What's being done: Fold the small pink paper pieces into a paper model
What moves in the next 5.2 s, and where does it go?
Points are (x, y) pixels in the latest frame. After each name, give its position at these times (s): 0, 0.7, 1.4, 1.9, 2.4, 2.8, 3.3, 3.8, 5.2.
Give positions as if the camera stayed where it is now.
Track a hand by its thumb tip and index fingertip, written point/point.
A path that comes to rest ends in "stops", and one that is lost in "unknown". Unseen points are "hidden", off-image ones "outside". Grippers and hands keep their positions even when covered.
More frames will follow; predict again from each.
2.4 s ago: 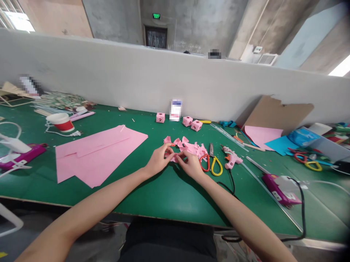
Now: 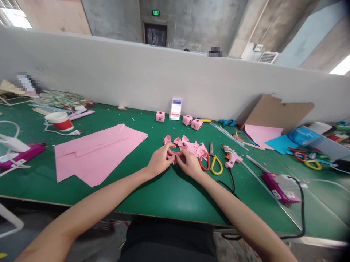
left hand: (174, 156)/(175, 147) (175, 156)/(177, 148) (173, 155)/(175, 148) (173, 154)/(173, 146) (175, 156)/(176, 147) (176, 153)/(173, 146) (176, 154)/(174, 147) (177, 156)/(176, 148) (167, 152)/(170, 144)
right hand: (177, 156)/(178, 160) (177, 157)/(178, 161) (180, 157)/(182, 159) (178, 155)/(177, 154) (178, 154)/(178, 156) (178, 153)/(176, 154) (177, 154)/(177, 155) (177, 154)/(177, 157) (194, 146)/(194, 150)

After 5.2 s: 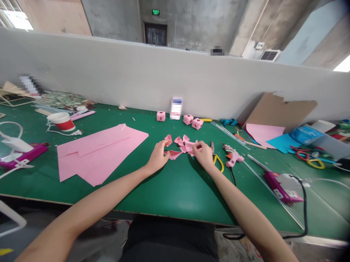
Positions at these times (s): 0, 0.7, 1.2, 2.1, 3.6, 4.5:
small folded pink paper piece: (194, 148) (192, 148) (191, 148) (181, 150) stops
left hand: (168, 152)/(171, 143) (175, 156)/(177, 152) (176, 156)/(178, 149) (173, 147)/(169, 138) (174, 147)/(169, 140) (178, 152)/(172, 144)
right hand: (194, 145)/(195, 149) (190, 147)/(190, 151) (188, 146)/(188, 144) (185, 150)/(182, 151) (176, 159)/(174, 151) (178, 154)/(179, 154)

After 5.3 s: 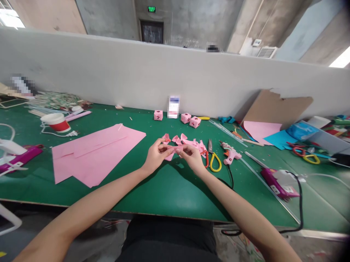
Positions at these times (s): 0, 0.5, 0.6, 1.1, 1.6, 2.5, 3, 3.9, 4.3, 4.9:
left hand: (174, 149)/(169, 142) (174, 149)/(168, 141) (174, 149)/(168, 141) (174, 149)/(168, 141) (174, 149)/(168, 141) (174, 149)/(169, 144) (177, 157)/(174, 148) (177, 157)/(174, 147) stops

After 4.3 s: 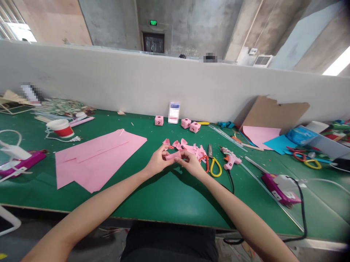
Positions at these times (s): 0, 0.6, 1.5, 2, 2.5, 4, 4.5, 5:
small folded pink paper piece: (174, 156) (174, 156) (174, 152) (175, 152) (174, 156) (175, 154) (180, 149) (182, 152)
left hand: (176, 160)/(172, 149) (177, 160)/(173, 150) (175, 156)/(170, 146) (175, 156)/(170, 148) (176, 159)/(172, 145) (171, 157)/(169, 144) (170, 151)/(167, 143) (173, 151)/(170, 146)
right hand: (175, 158)/(177, 159) (176, 159)/(179, 162) (179, 153)/(180, 156) (179, 154)/(181, 157) (177, 159)/(177, 159) (177, 158)/(181, 163) (182, 155)/(184, 160) (178, 160)/(178, 162)

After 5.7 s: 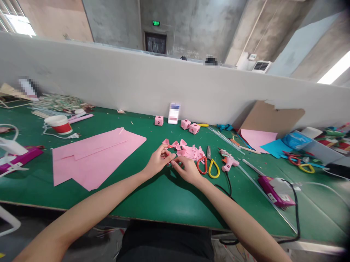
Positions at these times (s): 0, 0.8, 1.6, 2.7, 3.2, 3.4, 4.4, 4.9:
left hand: (175, 155)/(171, 148) (174, 153)/(169, 145) (171, 151)/(169, 148) (177, 157)/(178, 154) (178, 158)/(175, 152) (175, 155)/(173, 151) stops
right hand: (172, 162)/(172, 166) (174, 158)/(172, 162) (179, 155)/(174, 157) (173, 161)/(172, 159) (177, 156)/(177, 160) (176, 157)/(177, 157) stops

